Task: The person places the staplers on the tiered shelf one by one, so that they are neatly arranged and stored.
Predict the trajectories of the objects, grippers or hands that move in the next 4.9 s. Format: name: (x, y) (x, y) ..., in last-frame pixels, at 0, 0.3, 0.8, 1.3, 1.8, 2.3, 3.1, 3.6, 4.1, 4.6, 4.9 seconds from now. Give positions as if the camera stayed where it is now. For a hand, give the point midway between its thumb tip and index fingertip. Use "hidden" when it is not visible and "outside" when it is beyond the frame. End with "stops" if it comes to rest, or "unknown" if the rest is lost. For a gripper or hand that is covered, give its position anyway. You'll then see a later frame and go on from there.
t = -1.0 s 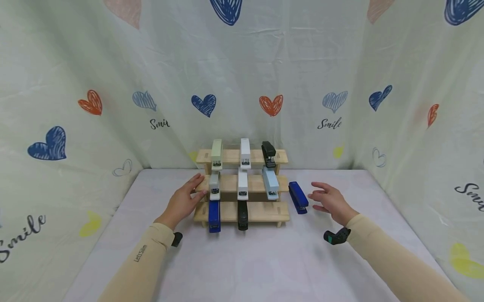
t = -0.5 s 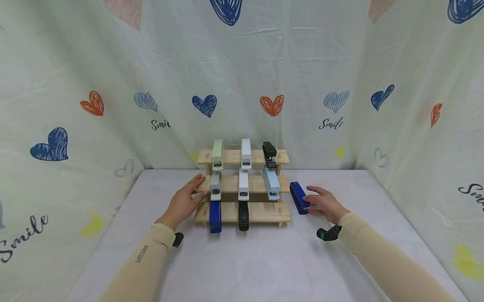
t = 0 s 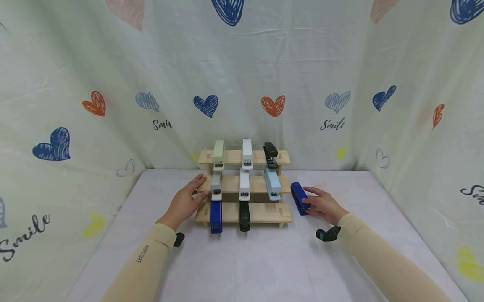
dark blue stapler: (300, 198) (300, 198) (300, 199) (300, 199) (306, 199) (308, 202) (314, 206) (303, 212) (295, 218) (282, 220) (277, 219)

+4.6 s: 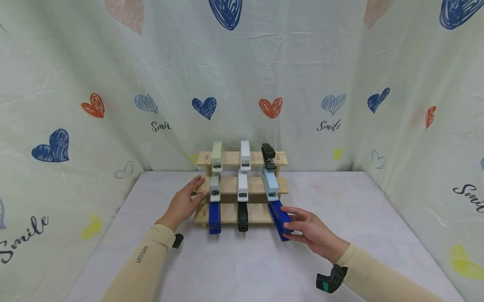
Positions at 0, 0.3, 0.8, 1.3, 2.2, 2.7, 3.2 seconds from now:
right hand: (282, 218) (275, 218) (271, 217) stops

